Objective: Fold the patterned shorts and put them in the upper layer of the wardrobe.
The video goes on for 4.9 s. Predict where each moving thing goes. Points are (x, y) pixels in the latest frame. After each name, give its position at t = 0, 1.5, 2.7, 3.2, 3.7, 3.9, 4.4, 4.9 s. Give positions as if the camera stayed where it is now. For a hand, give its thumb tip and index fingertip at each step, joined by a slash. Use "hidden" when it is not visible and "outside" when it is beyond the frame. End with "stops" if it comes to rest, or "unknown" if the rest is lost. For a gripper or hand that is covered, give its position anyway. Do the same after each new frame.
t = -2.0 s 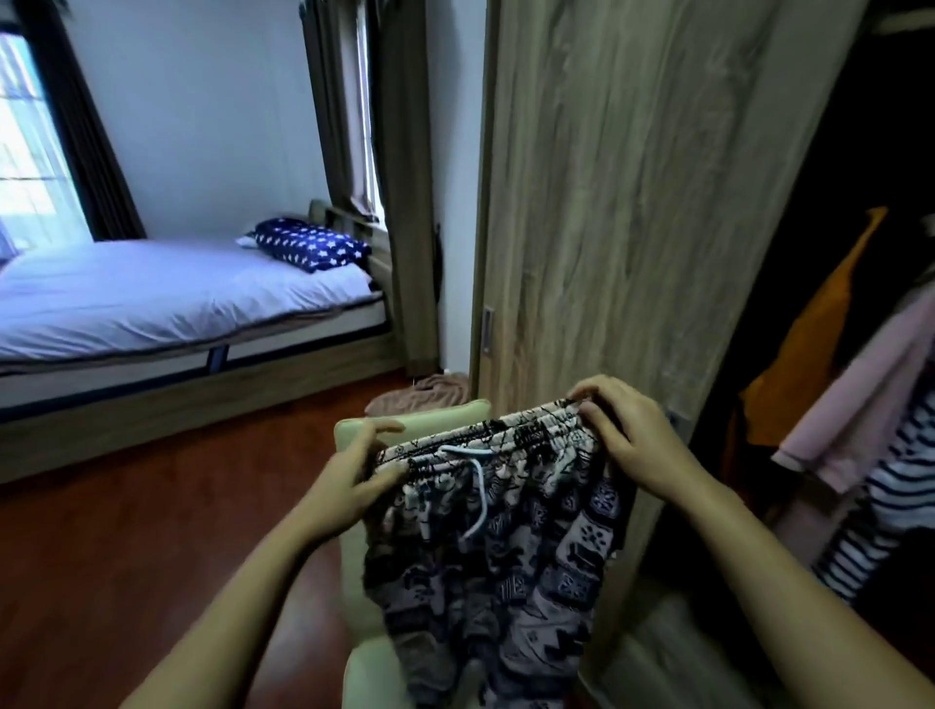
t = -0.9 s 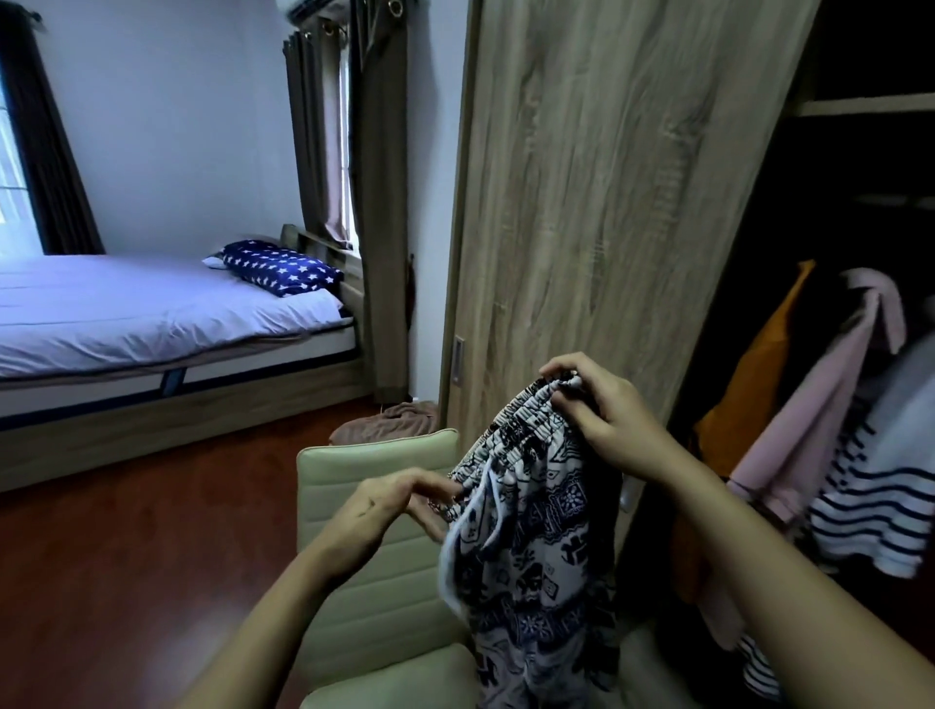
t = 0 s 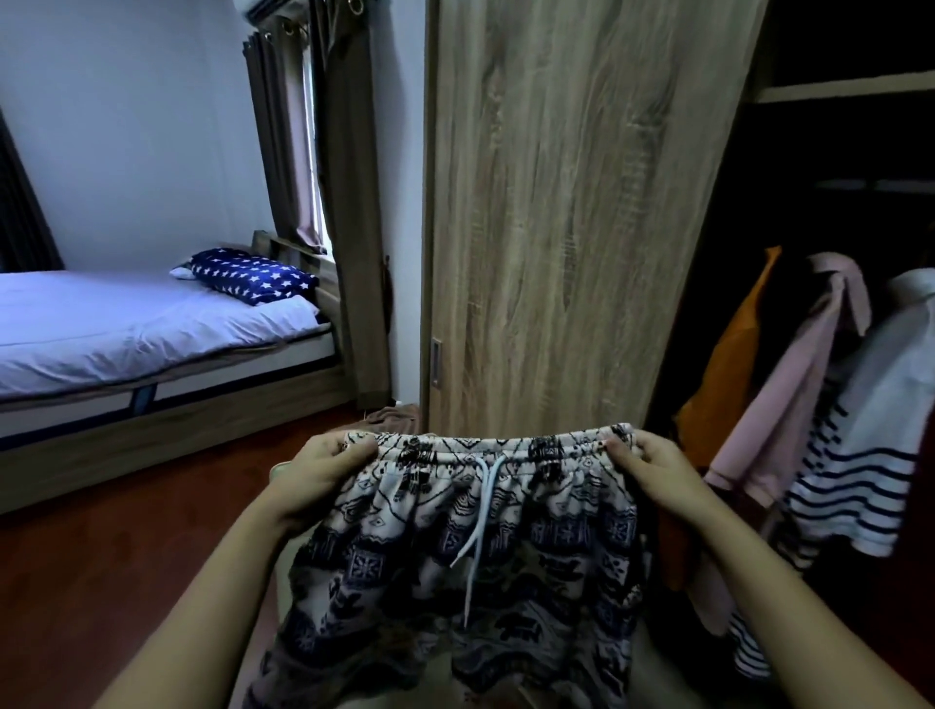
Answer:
black and white patterned shorts: (475, 563) (492, 566) hidden hidden outside outside outside outside
left hand: (393, 437)/(396, 464) (483, 427)/(471, 386) unknown
right hand: (596, 434)/(596, 455) (491, 426)/(502, 395) unknown

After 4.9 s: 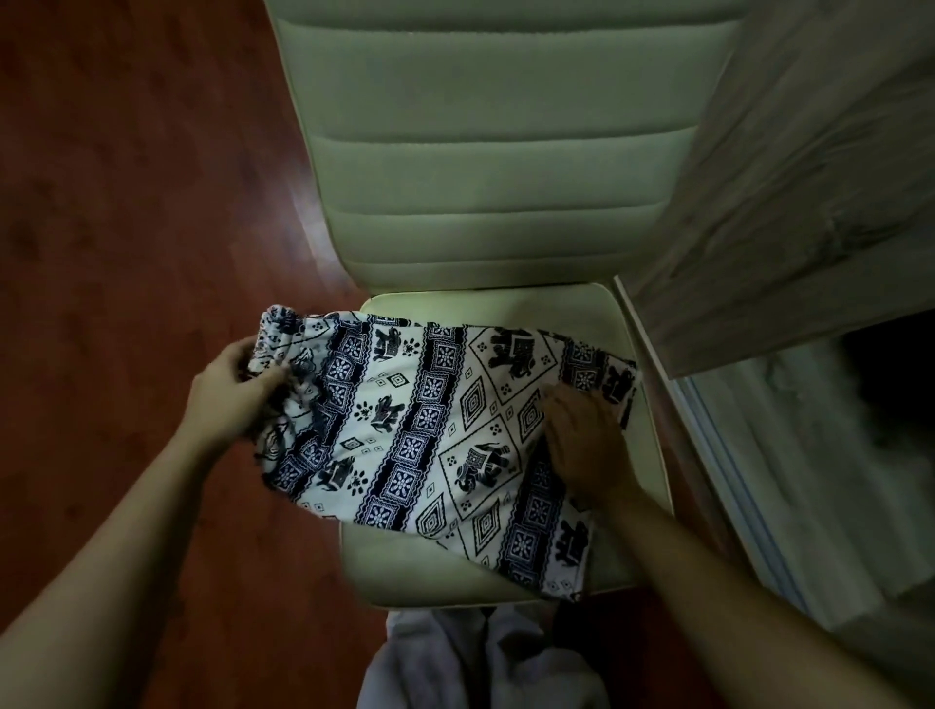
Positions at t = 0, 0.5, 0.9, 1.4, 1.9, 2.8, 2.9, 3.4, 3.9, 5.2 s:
black and white patterned shorts: (446, 439) (496, 440) (497, 440) (487, 445) (517, 433) (508, 427) (508, 427) (512, 419) (508, 425) (504, 424)
left hand: (288, 364)/(270, 336) (503, 445)/(469, 403) (498, 422)/(464, 384) (419, 417)/(392, 390) (526, 494)/(533, 436) (396, 406)/(402, 401) (395, 376)/(395, 387) (385, 352)/(378, 361) (411, 464)/(396, 466) (430, 417)/(404, 420)
right hand: (551, 422)/(547, 403) (536, 475)/(573, 406) (529, 484)/(569, 404) (571, 454)/(592, 402) (643, 390)/(610, 378) (619, 436)/(621, 447) (621, 416)/(617, 432) (648, 403)/(642, 409) (589, 462)/(610, 454) (572, 433)/(583, 431)

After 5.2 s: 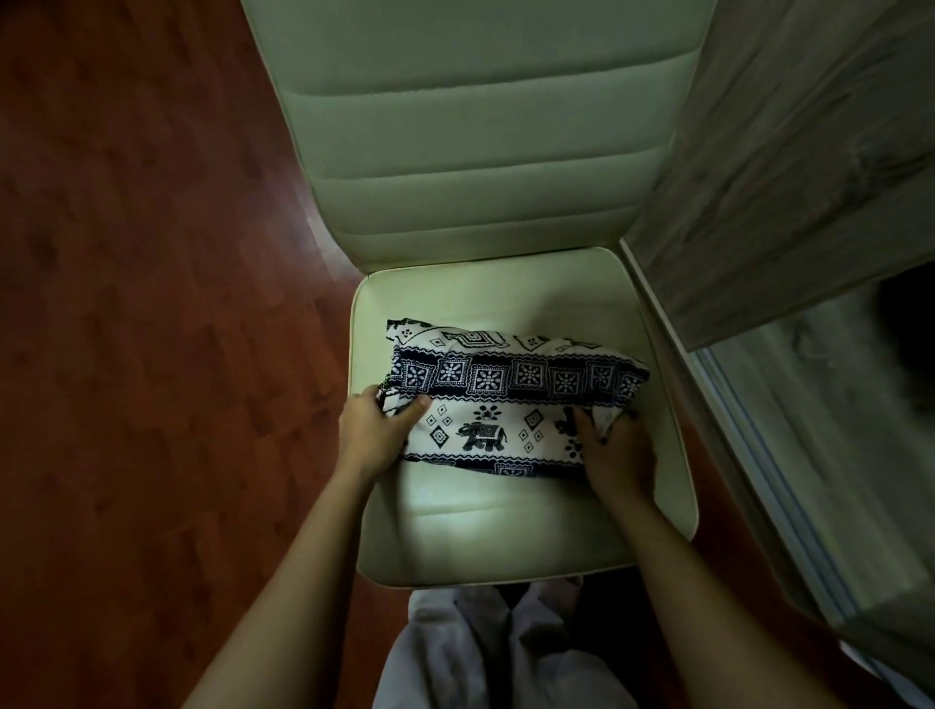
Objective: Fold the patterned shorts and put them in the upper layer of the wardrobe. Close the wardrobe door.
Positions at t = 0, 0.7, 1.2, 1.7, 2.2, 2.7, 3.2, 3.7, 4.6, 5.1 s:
black and white patterned shorts: (508, 401) outside hidden hidden hidden hidden hidden hidden hidden hidden
wooden sliding wardrobe door: (796, 168) (796, 168) (796, 168) (796, 168) (796, 168) (796, 168) (796, 168) hidden outside outside

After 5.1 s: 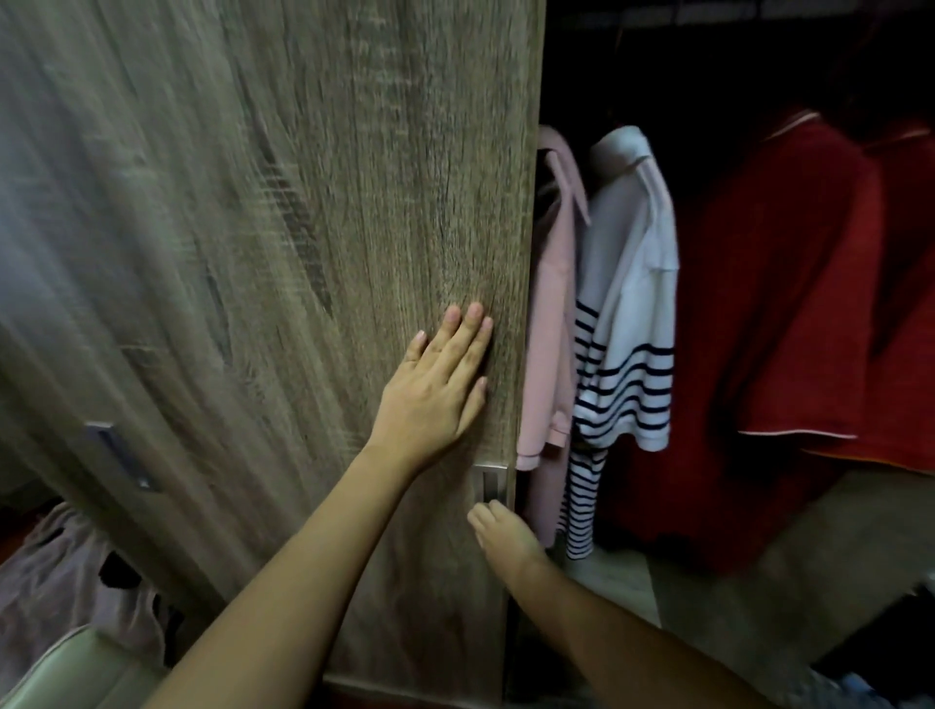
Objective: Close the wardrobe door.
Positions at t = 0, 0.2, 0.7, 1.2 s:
wooden sliding wardrobe door: (292, 322) (376, 312) (637, 310) (838, 324)
left hand: (478, 372)/(477, 315) (566, 379)/(575, 321) (815, 409)/(864, 339) outside
right hand: (472, 540)/(453, 510) (539, 544)/(518, 512) (736, 570)/(703, 521) (856, 585)/(817, 539)

